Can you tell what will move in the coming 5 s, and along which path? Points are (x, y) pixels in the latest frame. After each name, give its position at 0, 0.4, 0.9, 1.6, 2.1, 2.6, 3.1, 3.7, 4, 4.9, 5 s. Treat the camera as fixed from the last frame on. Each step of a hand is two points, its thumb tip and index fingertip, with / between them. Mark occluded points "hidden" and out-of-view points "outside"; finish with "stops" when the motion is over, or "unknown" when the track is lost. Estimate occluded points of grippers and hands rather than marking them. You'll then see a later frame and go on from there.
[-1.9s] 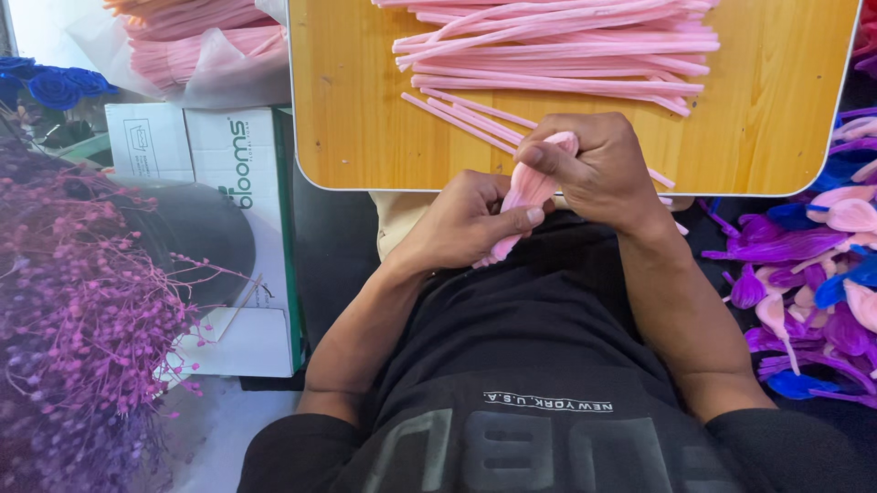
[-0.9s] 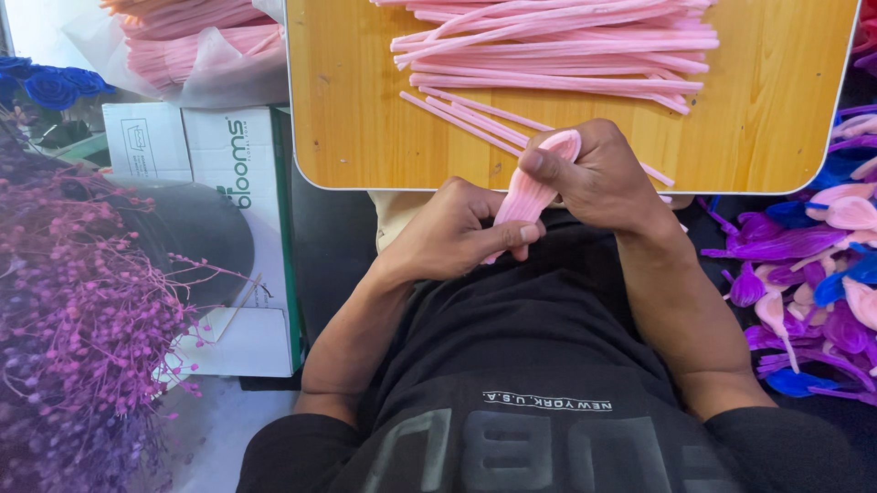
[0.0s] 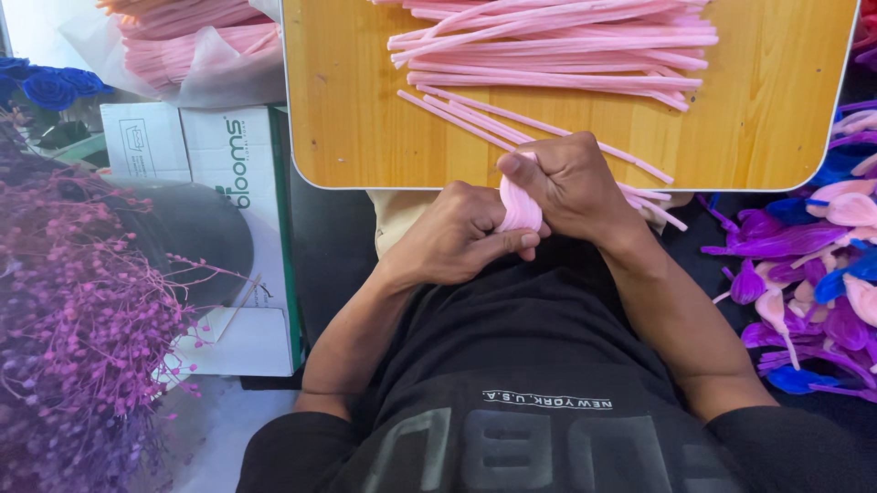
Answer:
pink pipe cleaner petal: (519, 203) (509, 185) (517, 212) (503, 209) (455, 138) (458, 152) (500, 110) (533, 163) (532, 176) (529, 176) (543, 164)
left hand: (550, 245)/(494, 252) (524, 224)/(523, 250) (523, 262)/(517, 284) (535, 185)/(515, 219) (449, 111)/(464, 107) (446, 108)/(443, 156) (380, 65)/(434, 70) (528, 222)/(526, 220) (537, 210)/(534, 243) (532, 207)/(524, 245) (524, 197)/(522, 226)
right hand: (497, 154)/(531, 204) (512, 166)/(492, 146) (535, 158)/(497, 189) (519, 146)/(494, 158) (470, 180)/(463, 153) (470, 190)/(473, 219) (498, 158)/(489, 147) (523, 131)/(488, 158) (507, 177)/(469, 178) (519, 148)/(514, 160) (541, 126)/(541, 138)

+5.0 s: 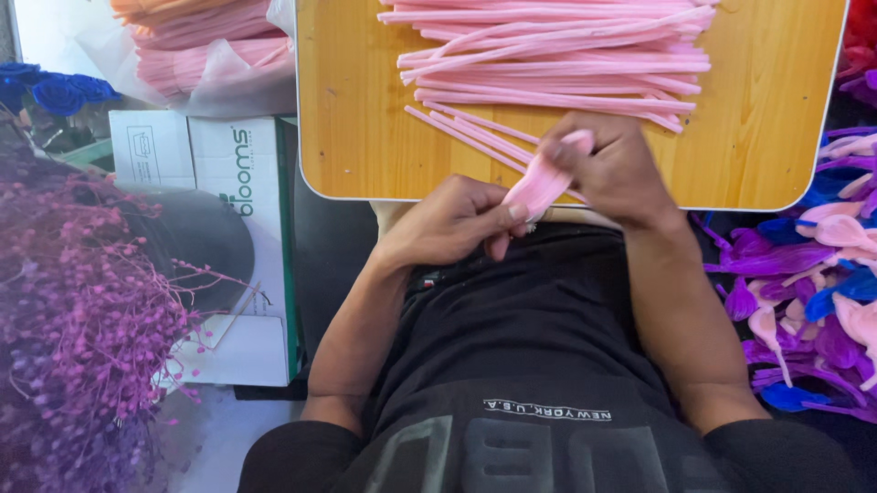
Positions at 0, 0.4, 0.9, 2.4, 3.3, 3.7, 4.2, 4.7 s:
bunch of pink pipe cleaners: (496, 147) (496, 147) (532, 166) (462, 161) (477, 148) (482, 141) (459, 130) (494, 143)
left hand: (526, 211)/(523, 239) (460, 146)/(462, 139) (487, 187)/(485, 185) (460, 147)/(459, 135) (441, 107)/(449, 107) (491, 145)/(493, 137) (465, 121)/(469, 121) (496, 128)/(499, 131)
right hand: (543, 144)/(542, 155) outside (570, 156)/(574, 150) (584, 99)/(592, 129) (527, 208)/(519, 215) (515, 192)/(506, 190) (561, 111)/(565, 105) (521, 163)/(526, 135)

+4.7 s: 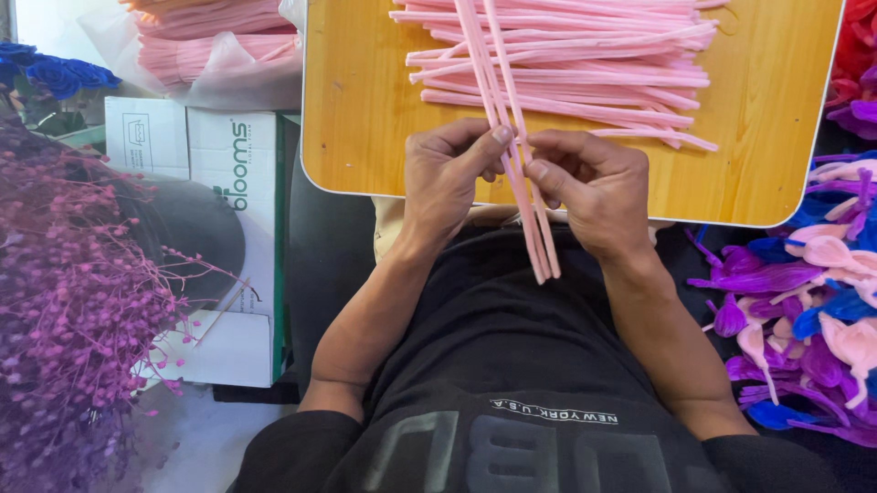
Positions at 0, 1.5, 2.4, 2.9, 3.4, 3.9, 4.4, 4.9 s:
bunch of pink pipe cleaners: (504, 141) (511, 142) (472, 130) (523, 148) (526, 140) (496, 140) (489, 155) (512, 171)
single pink pipe cleaner: (610, 133) (610, 133) (598, 104) (534, 135) (542, 129) (484, 177) (510, 146) (514, 159)
left hand: (507, 127)/(509, 131) (510, 131)/(509, 131) (485, 125)/(489, 150) (525, 170)/(521, 195) (515, 163)/(524, 170) (495, 148)/(505, 151) (488, 168)/(494, 166) (516, 183)/(512, 161)
right hand: (528, 165)/(534, 137) (502, 176)/(498, 187) (598, 99)/(602, 102) (519, 133)/(518, 141) (520, 131)/(517, 133) (507, 187)/(517, 148) (514, 178)/(510, 165) (515, 172)/(515, 148)

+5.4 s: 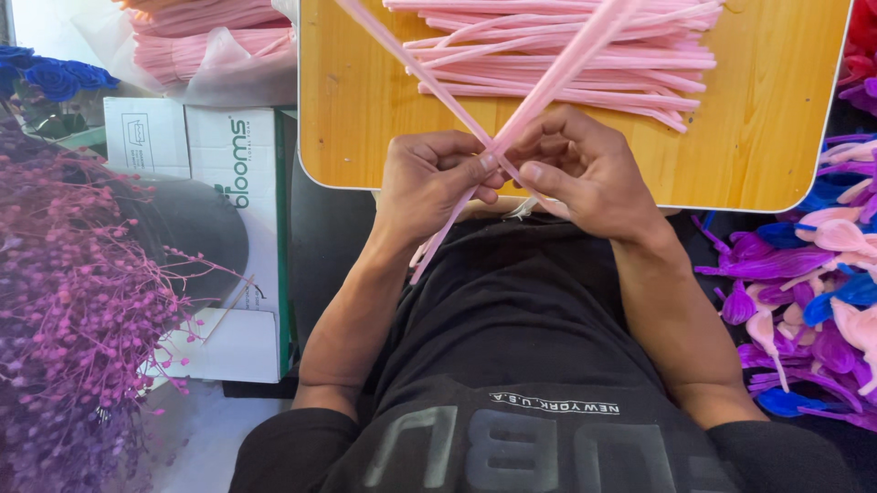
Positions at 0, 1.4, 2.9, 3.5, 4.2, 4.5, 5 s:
bunch of pink pipe cleaners: (496, 151) (488, 148) (472, 159) (480, 140) (485, 136) (479, 138) (468, 145)
single pink pipe cleaner: (496, 152) (496, 153) (499, 176) (509, 157) (516, 161) (516, 163) hidden
left hand: (497, 156)/(498, 148) (486, 152)/(493, 137) (482, 173)/(478, 162) (490, 145)/(492, 130) (483, 139)/(486, 143) (480, 143)/(484, 149) (468, 147)/(472, 143)
right hand: (519, 169)/(519, 139) (501, 167)/(503, 165) (518, 191)/(523, 197) (526, 175)/(530, 186) (531, 179)/(538, 192) (500, 177)/(503, 149) (487, 153)/(482, 162)

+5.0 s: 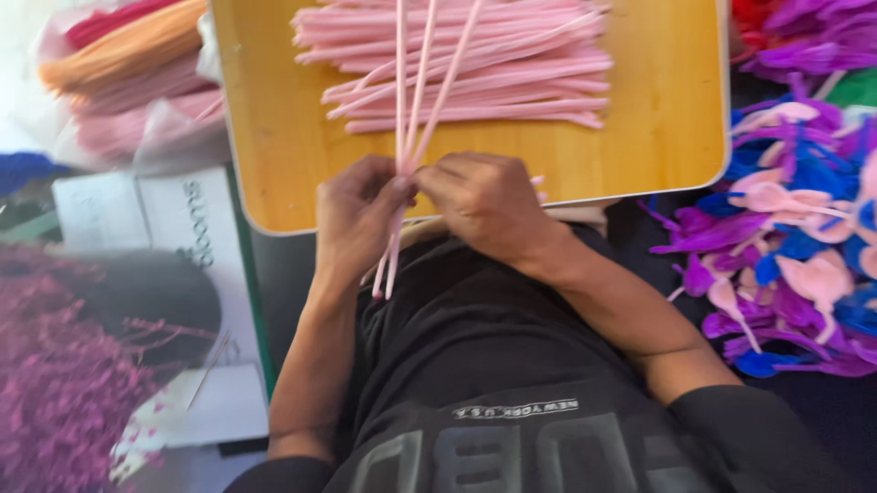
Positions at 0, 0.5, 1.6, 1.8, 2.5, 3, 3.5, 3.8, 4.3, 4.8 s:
bunch of pink pipe cleaners: (406, 178) (403, 178) (403, 185) (400, 193) (415, 202) (403, 184) (420, 200) (425, 181) (409, 173) (402, 168)
single pink pipe cleaner: hidden hidden (465, 229) (472, 240) (459, 237) (423, 191) (456, 221) hidden hidden hidden
left hand: (407, 179)/(412, 174) (414, 183)/(414, 169) (415, 184)/(412, 180) (415, 190)/(412, 188) (429, 203)/(422, 196) (412, 184)/(405, 180) (431, 201)/(422, 190) (430, 186)/(419, 180) (407, 164)/(408, 175) (402, 158)/(403, 165)
right hand: (422, 184)/(420, 192) (425, 182)/(415, 188) (412, 196)/(407, 203) (414, 196)/(413, 207) (409, 209)/(422, 214) (452, 160)/(454, 155) (420, 196)/(430, 196) (434, 181)/(447, 197) (414, 184)/(421, 184) (404, 179)/(401, 182)

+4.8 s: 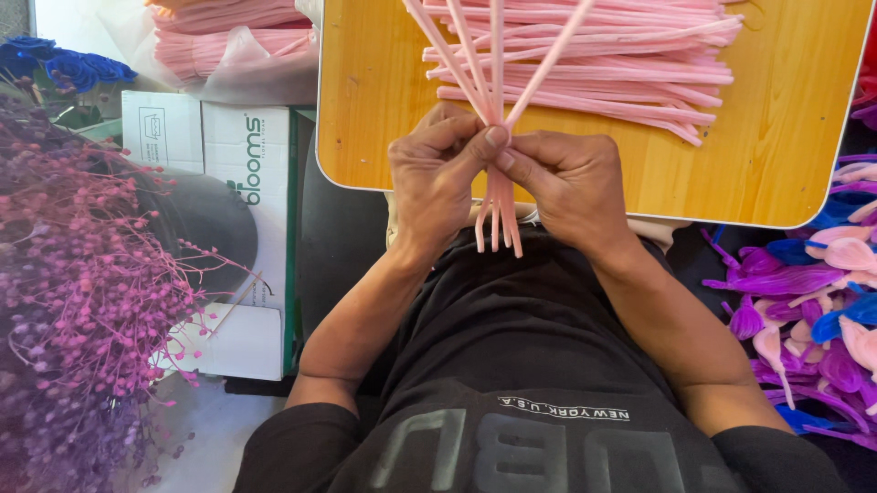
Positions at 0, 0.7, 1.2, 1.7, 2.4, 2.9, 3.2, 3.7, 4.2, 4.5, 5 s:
bunch of pink pipe cleaners: (497, 140) (522, 151) (531, 148) (527, 126) (527, 134) (534, 140) (534, 140) (535, 140) (539, 146) (527, 137) (527, 155)
left hand: (503, 129)/(500, 137) (514, 150)/(514, 141) (528, 152)/(519, 161) (530, 103)/(538, 118) (547, 119)/(533, 130) (551, 97)/(531, 127) (550, 96)/(544, 107) (543, 104)/(535, 118) (557, 130)/(558, 152) (548, 112)/(535, 138) (544, 103)/(538, 136)
right hand: (494, 152)/(491, 154) (537, 154)/(543, 165) (550, 156)/(555, 180) (524, 123)/(514, 147) (530, 130)/(547, 157) (528, 136)/(523, 148) (528, 133)/(521, 144) (505, 156)/(513, 158) (505, 165)/(503, 176) (541, 127)/(534, 131) (526, 144)/(537, 182)

